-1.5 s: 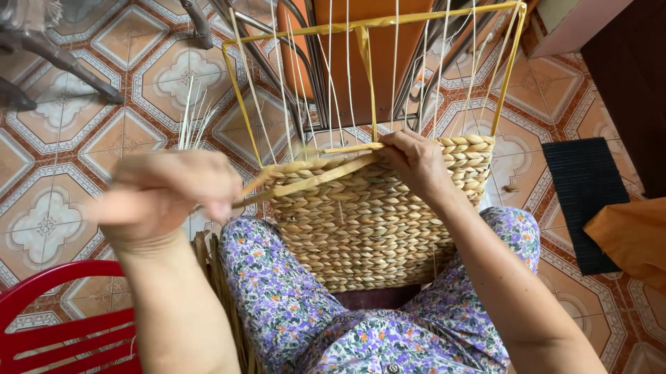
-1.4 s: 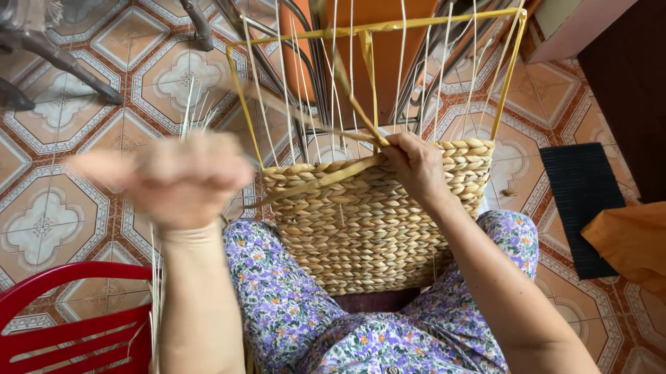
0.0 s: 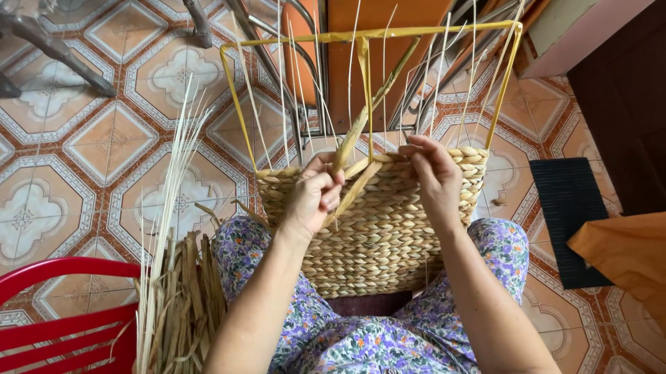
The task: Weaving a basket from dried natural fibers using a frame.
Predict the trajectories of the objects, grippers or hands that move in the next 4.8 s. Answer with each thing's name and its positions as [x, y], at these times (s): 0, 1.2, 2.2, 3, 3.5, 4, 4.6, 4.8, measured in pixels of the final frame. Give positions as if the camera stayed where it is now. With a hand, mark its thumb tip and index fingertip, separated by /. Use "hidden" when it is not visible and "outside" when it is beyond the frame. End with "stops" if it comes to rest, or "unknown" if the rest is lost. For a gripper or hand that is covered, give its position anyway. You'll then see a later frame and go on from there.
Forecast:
pale dried fiber strand: [366, 112] [349, 159] [146, 119] [332, 159] [353, 73] [260, 170] [230, 181] [214, 175]
tan dried fiber strand: [352, 193] [250, 189] [252, 191] [281, 117] [300, 69] [246, 182] hidden hidden
left hand: [333, 183]/[338, 162] [345, 176]/[347, 164] [340, 161]/[323, 130] [329, 160]/[328, 150] [347, 135]/[349, 135] [319, 167]/[315, 147] [302, 177]/[303, 165] [313, 171]/[297, 160]
right hand: [415, 156]/[410, 140] [376, 160]/[371, 137] [363, 154]/[360, 150] [344, 163]/[344, 149] [361, 153]/[362, 151] [348, 157]/[338, 152] [334, 160]/[329, 147] [329, 161]/[328, 149]

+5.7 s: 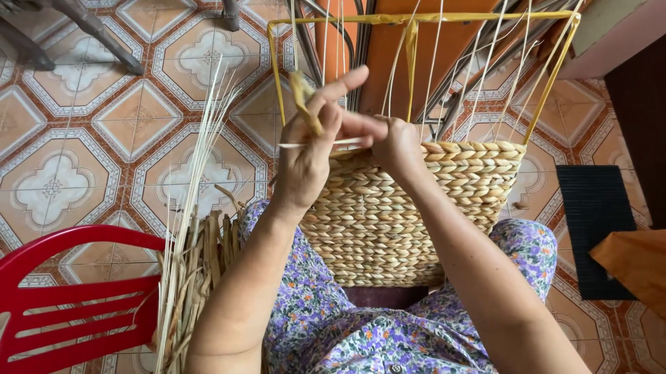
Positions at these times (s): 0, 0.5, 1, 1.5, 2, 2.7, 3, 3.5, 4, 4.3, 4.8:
pale dried fiber strand: [305, 104] [349, 150] [332, 147] [349, 75] [329, 147] [176, 160] [290, 118] [197, 116] [255, 163] [311, 153] [293, 111]
left hand: [332, 109]/[359, 84] [333, 156]/[322, 147] [327, 155]/[327, 147] [356, 129]/[358, 123] [322, 149]/[319, 144] [295, 146]/[283, 133] [327, 136]/[333, 129] [307, 130]/[325, 122] [322, 171]/[307, 151] [304, 161]/[302, 153] [314, 139]/[311, 137]
right hand: [375, 131]/[369, 128] [366, 134]/[367, 131] [345, 151]/[345, 137] [366, 138]/[368, 133] [354, 143]/[350, 135] [336, 151]/[336, 139] [343, 138]/[346, 133] [342, 139]/[338, 135] [338, 136]/[342, 131] [322, 153]/[321, 141] [331, 145]/[332, 137]

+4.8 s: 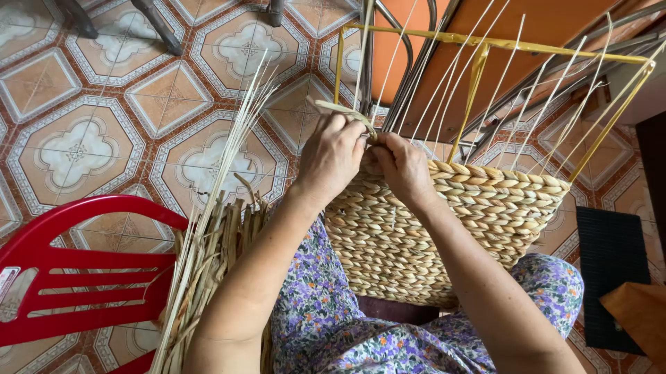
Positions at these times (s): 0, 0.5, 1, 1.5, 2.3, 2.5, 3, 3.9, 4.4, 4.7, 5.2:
woven basket on yellow frame: [438, 202] [437, 200] [440, 198] [437, 200] [426, 193] [422, 197] [437, 202] stops
pale dried fiber strand: [343, 110] [353, 122] [339, 131] [344, 157] [308, 157] [309, 156] [317, 160] [292, 165] [298, 157] [295, 159] [310, 148]
tan dried fiber strand: hidden hidden [358, 191] [354, 168] [308, 177] [302, 183] [308, 185] hidden hidden hidden hidden
long dried fiber strand: hidden hidden hidden hidden hidden hidden [238, 218] [252, 217] [246, 184] [235, 197] [243, 205]
left hand: [360, 140]/[357, 138] [368, 140]/[358, 144] [374, 166]/[373, 152] [341, 160]/[334, 151] [222, 191]/[220, 184] [216, 201]/[218, 199] [231, 197]/[230, 197] [358, 155]/[360, 147] [362, 162]/[363, 157] [364, 161]/[359, 156] [344, 167]/[342, 159]
right hand: [375, 149]/[377, 141] [375, 145]/[378, 144] [372, 149]/[369, 146] [371, 142]/[372, 138] [395, 169]/[385, 151] [393, 169]/[386, 149] [394, 175]/[385, 155] [380, 158]/[381, 156] [383, 177]/[385, 175] [377, 163]/[380, 160] [379, 135]/[380, 135]

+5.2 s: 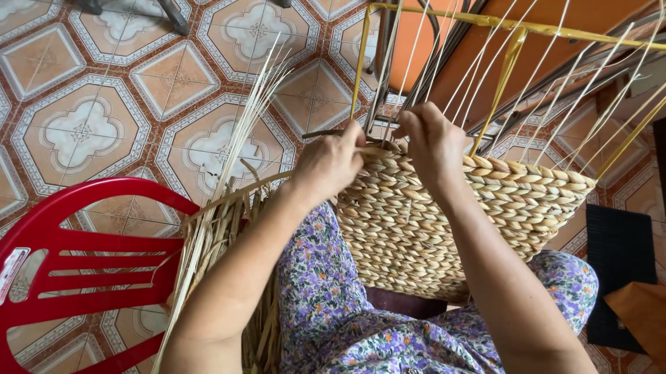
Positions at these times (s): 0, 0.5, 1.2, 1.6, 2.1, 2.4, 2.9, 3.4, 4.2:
woven basket on yellow frame: [456, 193] [455, 193] [456, 192] [458, 191] [464, 197] [464, 194] [468, 196] [466, 182] [471, 186]
pale dried fiber strand: [325, 133] [363, 114] [310, 86] [345, 136] [377, 144] [378, 139] hidden hidden hidden
long dried fiber strand: [255, 187] [235, 194] [318, 213] [309, 241] [309, 242] [360, 163] [358, 188] [355, 186] [361, 183]
left hand: [358, 153]/[356, 146] [359, 135]/[350, 128] [344, 115]/[362, 108] [330, 135]/[329, 130] [362, 144]/[359, 139] [361, 140]/[357, 136] [369, 149]/[365, 141] [367, 144]/[366, 132] [373, 127]/[372, 120]
right hand: [398, 121]/[398, 122] [375, 132]/[379, 126] [375, 128]/[372, 126] [369, 127]/[371, 123] [473, 149]/[470, 134] [585, 225]/[590, 219] [491, 251]/[485, 238] [512, 192]/[502, 181] [550, 183]/[534, 178]

